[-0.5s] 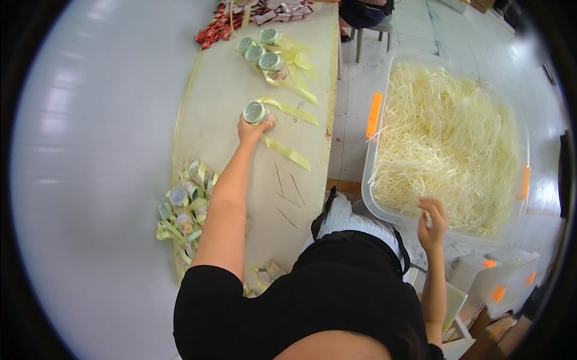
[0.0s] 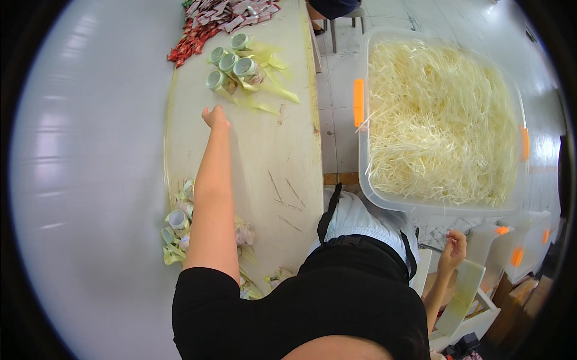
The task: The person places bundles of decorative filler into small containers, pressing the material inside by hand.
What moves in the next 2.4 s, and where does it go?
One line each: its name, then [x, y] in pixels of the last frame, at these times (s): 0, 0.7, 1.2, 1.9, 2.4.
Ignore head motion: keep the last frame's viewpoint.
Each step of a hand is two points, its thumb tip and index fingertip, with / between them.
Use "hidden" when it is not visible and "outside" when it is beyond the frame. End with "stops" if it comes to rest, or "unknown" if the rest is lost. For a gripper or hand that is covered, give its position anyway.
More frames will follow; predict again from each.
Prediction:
floral cup with yellow-green ribbon: [243, 236] [245, 225] [245, 213] [282, 194] [284, 189]
bundle of pale yellow shredded filler: hidden [414, 155] [438, 148] [478, 132] [481, 89]
left hand: [220, 105]/[207, 107] [260, 238]/[237, 225] [255, 228]/[235, 213] [298, 213]/[292, 199] [270, 200]/[257, 190]
right hand: [450, 239]/[450, 234] [418, 172]/[418, 155] [459, 152]/[463, 144] [500, 127]/[505, 114] [489, 84]/[486, 75]

